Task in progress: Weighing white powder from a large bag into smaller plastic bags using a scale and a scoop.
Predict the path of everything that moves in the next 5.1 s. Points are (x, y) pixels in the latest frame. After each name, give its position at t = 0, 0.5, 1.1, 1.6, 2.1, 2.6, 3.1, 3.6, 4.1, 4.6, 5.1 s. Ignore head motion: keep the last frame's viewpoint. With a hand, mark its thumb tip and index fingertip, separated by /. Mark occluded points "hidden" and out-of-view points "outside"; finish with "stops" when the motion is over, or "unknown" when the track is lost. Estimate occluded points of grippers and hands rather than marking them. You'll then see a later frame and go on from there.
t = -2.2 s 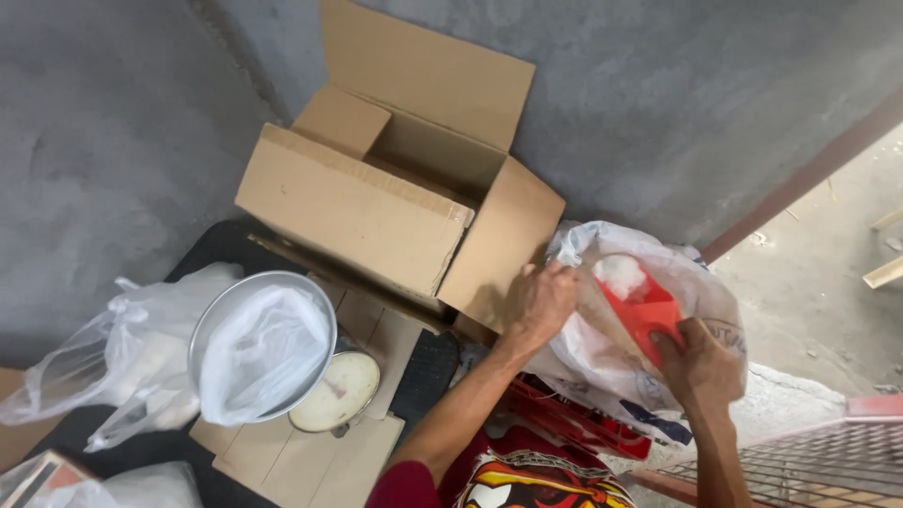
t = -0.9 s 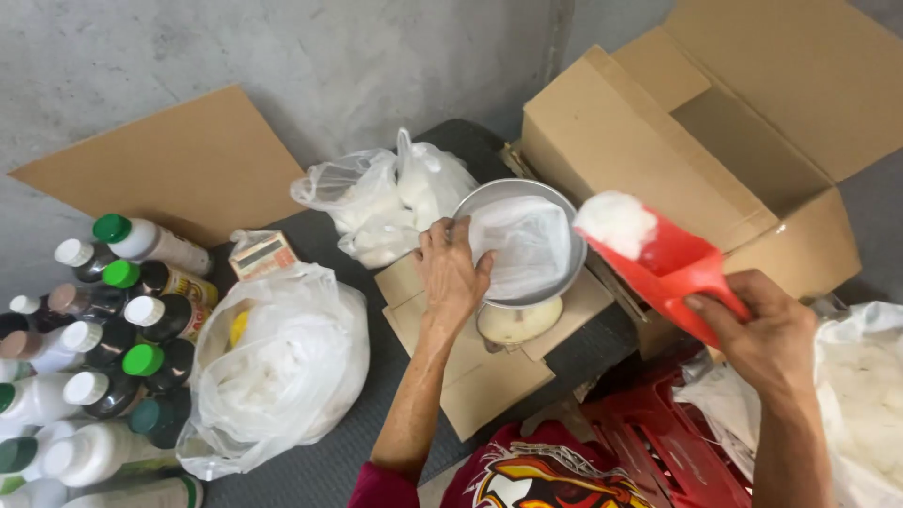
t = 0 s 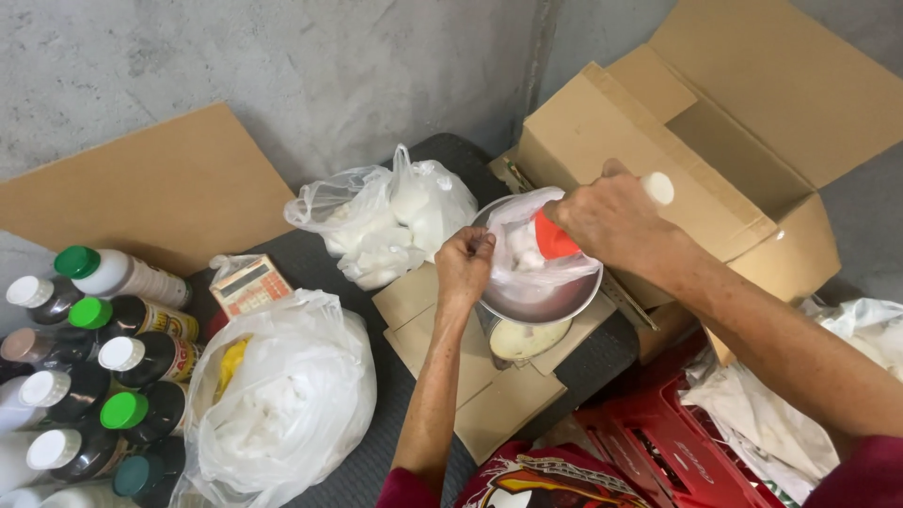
red plastic scoop: (559, 233) (568, 223) (583, 219) (620, 244) (865, 351) (887, 433) (868, 414) (841, 397) (830, 380) (846, 373) (902, 412)
left hand: (490, 237)/(488, 234) (493, 236)/(491, 233) (501, 231)/(495, 224) (507, 228)/(496, 206) (661, 276)/(671, 265) (817, 407)/(788, 348) (841, 386)/(805, 326) (808, 376)/(789, 327) (809, 374)/(810, 330) (840, 362)/(828, 314) (871, 345)/(860, 302)
right hand: (574, 219)/(576, 222) (590, 220)/(594, 224) (625, 222)/(608, 215) (651, 269)/(667, 255) (902, 402)/outside outside outside/(901, 434) (836, 413)/(871, 416) (845, 396)/(858, 389) (860, 392)/(883, 383) outside

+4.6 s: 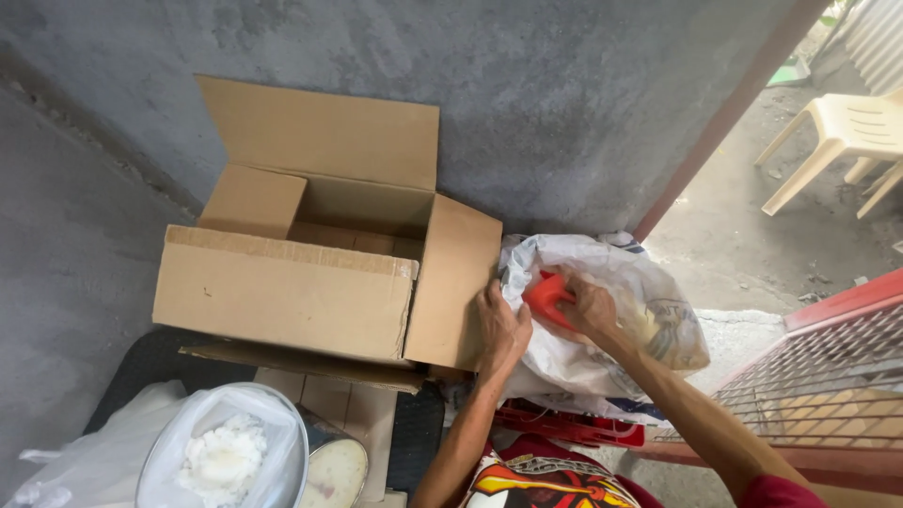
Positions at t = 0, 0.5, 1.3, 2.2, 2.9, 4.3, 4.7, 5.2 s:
red plastic scoop: (547, 298) (577, 315) (596, 326) (610, 305) (515, 316) (209, 461) (168, 494) outside
left hand: (526, 310)/(496, 281) (528, 287)/(503, 260) (503, 284)/(498, 272) (518, 327)/(531, 309) (317, 436)/(301, 420) outside/(154, 504) outside/(140, 502) outside/(147, 500)
right hand: (562, 305)/(568, 287) (594, 326)/(610, 321) (615, 345)/(631, 334) (632, 324)/(652, 320) (541, 336)/(557, 327) (241, 446)/(219, 439) (184, 478)/(190, 473) (186, 488)/(157, 494)

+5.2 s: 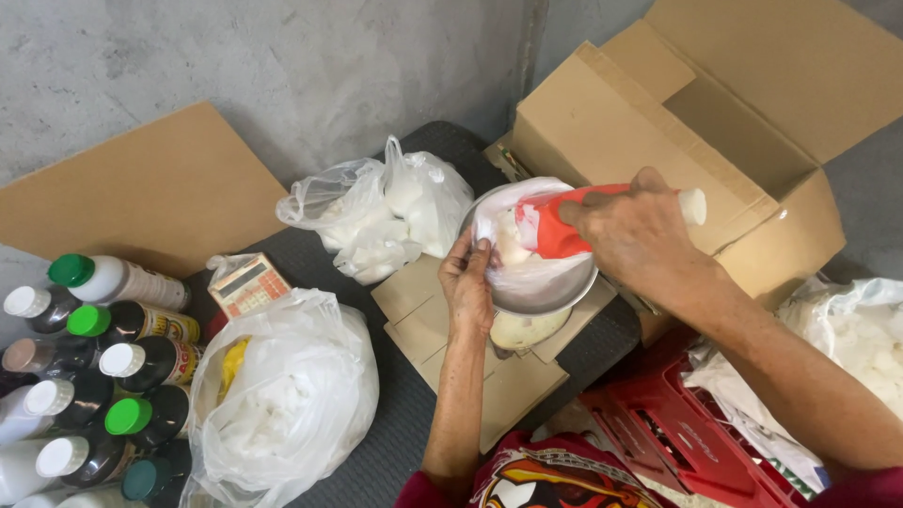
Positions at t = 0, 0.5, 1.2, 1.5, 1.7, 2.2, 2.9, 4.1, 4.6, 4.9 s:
red plastic scoop: (557, 224) (574, 214) (569, 235) (573, 231) (579, 226) (583, 222) (576, 240) (594, 226) (604, 227) (604, 224)
left hand: (486, 242)/(482, 225) (486, 234)/(485, 214) (494, 256)/(481, 235) (501, 261)/(497, 250) (499, 257)/(500, 252) (497, 258)/(501, 255) (499, 259)/(502, 253) (503, 259)/(505, 254) (501, 245)/(506, 243) (488, 215)/(495, 211)
right hand: (596, 228)/(570, 217) (599, 228)/(583, 214) (601, 240)/(577, 228) (610, 248)/(584, 232) (611, 249)/(587, 238) (616, 259)/(599, 247) (612, 272)/(596, 265) (630, 271)/(614, 263) (641, 258)/(639, 243) (645, 254)/(642, 241)

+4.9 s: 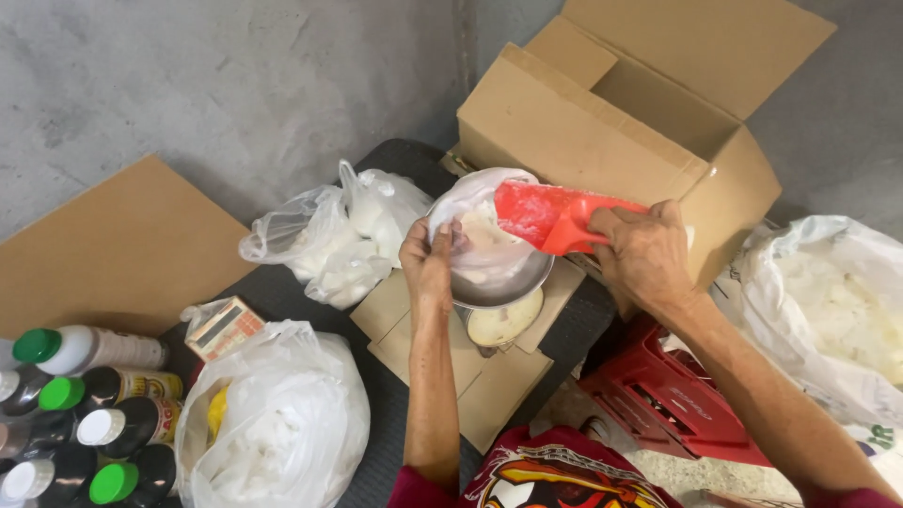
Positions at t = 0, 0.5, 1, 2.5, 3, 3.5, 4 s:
red plastic scoop: (553, 219) (601, 227) (858, 286) (839, 377) (799, 330) (799, 332) (856, 365)
left hand: (443, 224)/(449, 220) (499, 226)/(465, 198) (762, 300)/(773, 275) (825, 334)/(840, 311) (767, 316)/(778, 262) (776, 311)/(785, 258) (773, 277)/(781, 254)
right hand: (596, 243)/(591, 231) (641, 259)/(661, 253) (895, 333)/outside (846, 402)/(868, 408) (812, 346)/(829, 343) (812, 349)/(830, 347) (877, 396)/outside

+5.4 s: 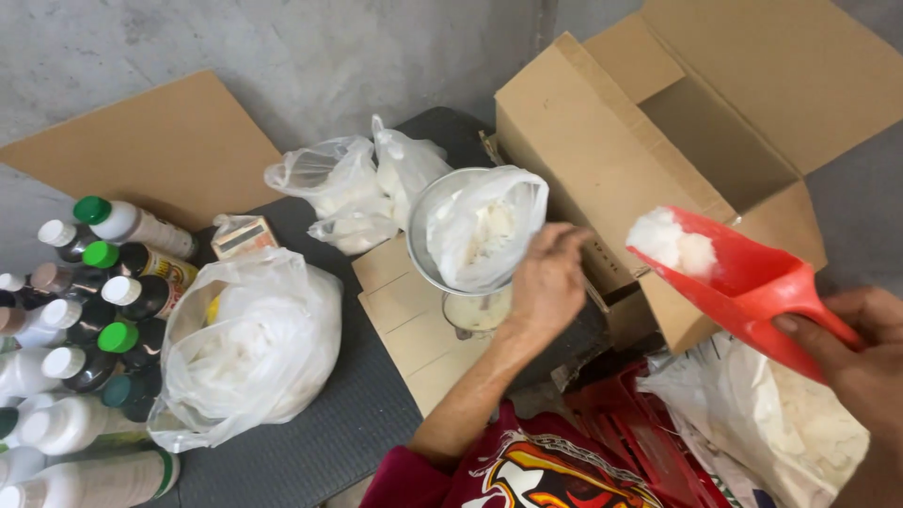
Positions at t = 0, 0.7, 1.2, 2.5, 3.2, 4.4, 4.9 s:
red plastic scoop: (734, 285) (538, 228) (520, 186) (535, 191) (611, 228) (817, 435) (810, 413)
small translucent plastic bag: (485, 226) (493, 222) (489, 218) (498, 223) (511, 221) stops
left hand: (569, 261)/(587, 235) (460, 217)/(463, 184) (452, 212)/(445, 174) (462, 224)/(464, 177) (504, 213)/(485, 169) (744, 433)/(753, 440) (826, 373)/(837, 316)
right hand: (789, 318)/(815, 330) (571, 241)/(579, 227) (538, 214)/(536, 217) (544, 215)/(541, 214) (655, 271)/(667, 258) (849, 469)/(852, 474) (845, 440)/(837, 431)

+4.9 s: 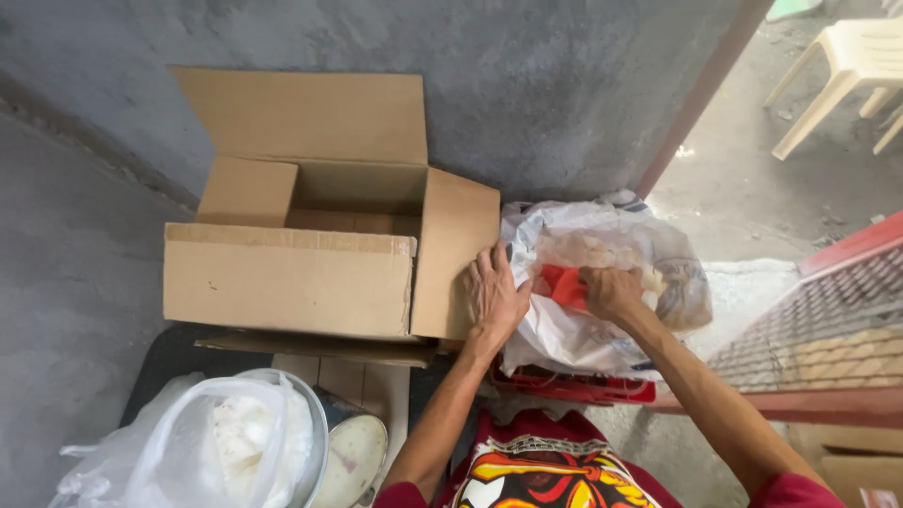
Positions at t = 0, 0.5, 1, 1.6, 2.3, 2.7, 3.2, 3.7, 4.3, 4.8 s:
red plastic scoop: (564, 286) (548, 272) (553, 275) (547, 283) (555, 276) (582, 291) (603, 293) (613, 287) (519, 301) (326, 405)
left hand: (530, 279)/(499, 241) (507, 276)/(504, 268) (506, 270)/(496, 250) (516, 254)/(508, 251) (524, 262)/(518, 248) (501, 247)/(503, 234) (506, 265)/(495, 239) (529, 303)/(525, 298) (450, 367)/(446, 344) outside
right hand: (589, 285)/(584, 282) (561, 282)/(567, 267) (570, 287)/(575, 272) (568, 294)/(565, 281) (566, 285)/(574, 274) (610, 307)/(622, 300) (628, 317)/(643, 308) (639, 312)/(651, 303) (557, 328)/(576, 321) (371, 412)/(376, 392)

